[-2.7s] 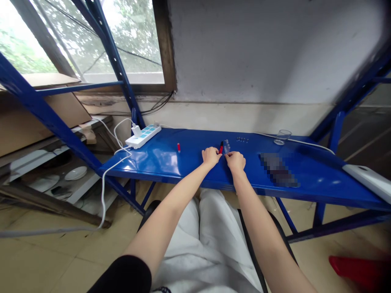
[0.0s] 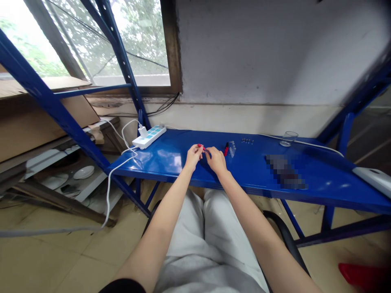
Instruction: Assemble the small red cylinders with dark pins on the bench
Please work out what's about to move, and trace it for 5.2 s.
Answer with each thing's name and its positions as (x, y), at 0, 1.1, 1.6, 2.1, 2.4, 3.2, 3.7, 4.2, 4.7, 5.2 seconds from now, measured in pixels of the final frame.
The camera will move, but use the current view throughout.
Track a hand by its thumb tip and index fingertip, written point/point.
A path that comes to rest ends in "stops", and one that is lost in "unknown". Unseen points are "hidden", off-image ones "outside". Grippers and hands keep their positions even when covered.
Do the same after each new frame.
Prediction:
small red cylinder: (200, 146) (226, 155) (227, 156) (227, 153) (220, 153) (200, 147) (200, 148) (203, 151) (201, 148) (200, 148)
small clear cap: (205, 151) (234, 158) (233, 159) (234, 158) (236, 155) (205, 150) (205, 152) hidden hidden hidden
left hand: (203, 145)/(203, 147) (228, 157)/(226, 158) (227, 159)/(224, 154) (226, 156)/(227, 154) (219, 153)/(219, 153) (195, 147)/(195, 146) (196, 147)/(197, 145) (201, 149)/(202, 147) (203, 151)/(202, 152) (203, 152)/(200, 153)
right hand: (206, 152)/(204, 151) (234, 158)/(234, 159) (233, 159)/(234, 159) (233, 159)/(234, 160) (234, 156)/(234, 157) (209, 154)/(209, 154) (208, 155)/(208, 155) (206, 155)/(207, 154) (205, 154)/(205, 154) (204, 154)/(204, 153)

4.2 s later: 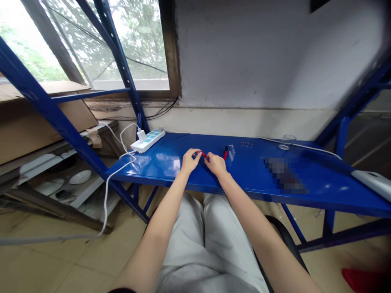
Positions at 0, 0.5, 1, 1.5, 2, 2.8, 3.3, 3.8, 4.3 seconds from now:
small red cylinder: (203, 155) (201, 152) (200, 152) (183, 151) (185, 150) stops
left hand: (200, 153)/(202, 151) (202, 155)/(202, 156) (202, 156)/(200, 157) (185, 154)/(183, 156) (186, 154)/(184, 155) (225, 159)/(228, 151) (225, 159)/(223, 156) (221, 157)/(221, 156) (219, 155)/(219, 155)
right hand: (206, 159)/(207, 158) (205, 158)/(205, 158) (204, 158)/(204, 157) (203, 159)/(202, 157) (230, 146)/(229, 145) (236, 161)/(234, 161) (232, 160)/(233, 160) (232, 160)/(233, 160) (228, 161)/(229, 162)

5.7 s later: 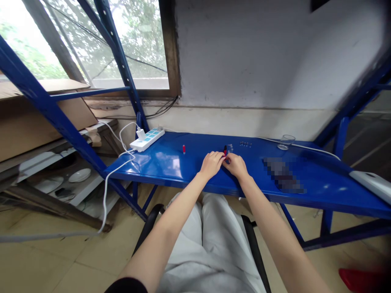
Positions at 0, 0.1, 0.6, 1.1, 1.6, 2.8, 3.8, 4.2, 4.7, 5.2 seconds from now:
small red cylinder: (225, 154) (225, 153) (203, 144) (188, 149) stops
left hand: (224, 158)/(224, 156) (224, 158)/(224, 157) (202, 141)/(203, 141) (188, 146)/(188, 146) (187, 146)/(187, 146) (223, 159)/(227, 146) (221, 154)/(222, 155) (221, 157)/(222, 153) (220, 156)/(221, 155) (216, 152)/(218, 150)
right hand: (224, 160)/(226, 162) (224, 161)/(226, 162) (222, 159)/(222, 160) (221, 159)/(222, 162) (222, 159)/(223, 162) (234, 158)/(233, 157) (230, 157)/(231, 157) (230, 157)/(230, 157) (229, 158)/(230, 160) (227, 160)/(227, 162)

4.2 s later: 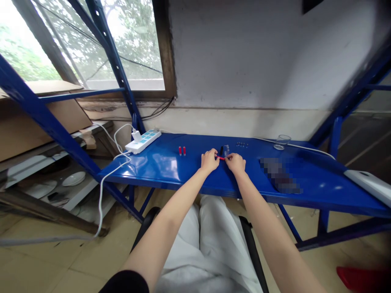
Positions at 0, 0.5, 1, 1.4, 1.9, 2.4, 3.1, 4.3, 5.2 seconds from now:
small red cylinder: (221, 158) (220, 156) (216, 153) (217, 153) (222, 155) (220, 158) (196, 147) (189, 151) (189, 150)
left hand: (217, 158)/(218, 154) (216, 157)/(218, 156) (212, 153)/(214, 151) (213, 152)/(216, 150) (221, 158)/(225, 150) (219, 156)/(221, 155) (195, 144)/(197, 145) (187, 148)/(190, 149) (217, 156)/(221, 146)
right hand: (227, 158)/(227, 158) (226, 159)/(226, 161) (223, 161)/(224, 163) (223, 161)/(224, 163) (222, 160)/(224, 161) (221, 160)/(223, 162) (219, 159)/(219, 162) (219, 159)/(220, 163) (227, 158)/(226, 157)

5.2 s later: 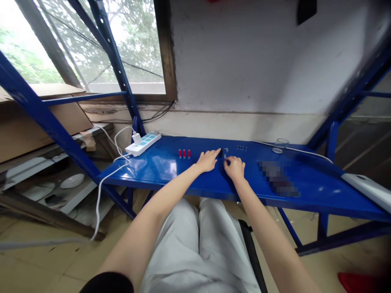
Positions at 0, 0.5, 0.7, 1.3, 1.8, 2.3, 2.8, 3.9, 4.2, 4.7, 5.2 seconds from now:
small black cylinder: (221, 153) (221, 155) (221, 155) (207, 158) (209, 155) (208, 155) (212, 156) (212, 159) (213, 158) (195, 153) (194, 154)
left hand: (217, 159)/(221, 149) (219, 157)/(222, 151) (219, 156)/(220, 154) (209, 159)/(208, 158) (205, 157)/(204, 156) (204, 156)/(203, 155) (209, 159)/(212, 152) (212, 160)/(213, 157) (212, 158)/(214, 157) (195, 148)/(195, 149) (192, 149)/(194, 151)
right hand: (227, 161)/(225, 160) (224, 161)/(222, 159) (223, 161)/(222, 158) (221, 161)/(221, 158) (218, 164)/(215, 165) (217, 164)/(213, 166) (217, 163)/(212, 162) (219, 166)/(216, 167) (220, 166)/(217, 164) (220, 165)/(217, 159) (220, 165)/(216, 160)

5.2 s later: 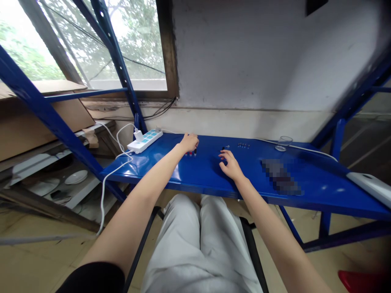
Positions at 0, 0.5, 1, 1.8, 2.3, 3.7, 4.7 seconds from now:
small black cylinder: (223, 149) (223, 149) (223, 149) (223, 150) (213, 153) (215, 154) (220, 155)
left hand: (194, 147)/(195, 148) (195, 148)/(195, 148) (207, 145)/(209, 142) (222, 151)/(224, 148) (211, 153)/(210, 152) (211, 155)/(211, 153) (218, 151)/(217, 155)
right hand: (222, 162)/(218, 157) (223, 161)/(219, 157) (233, 157)/(229, 157) (229, 160)/(226, 156) (222, 157)/(223, 153) (228, 151)/(227, 152) (225, 152)/(224, 159)

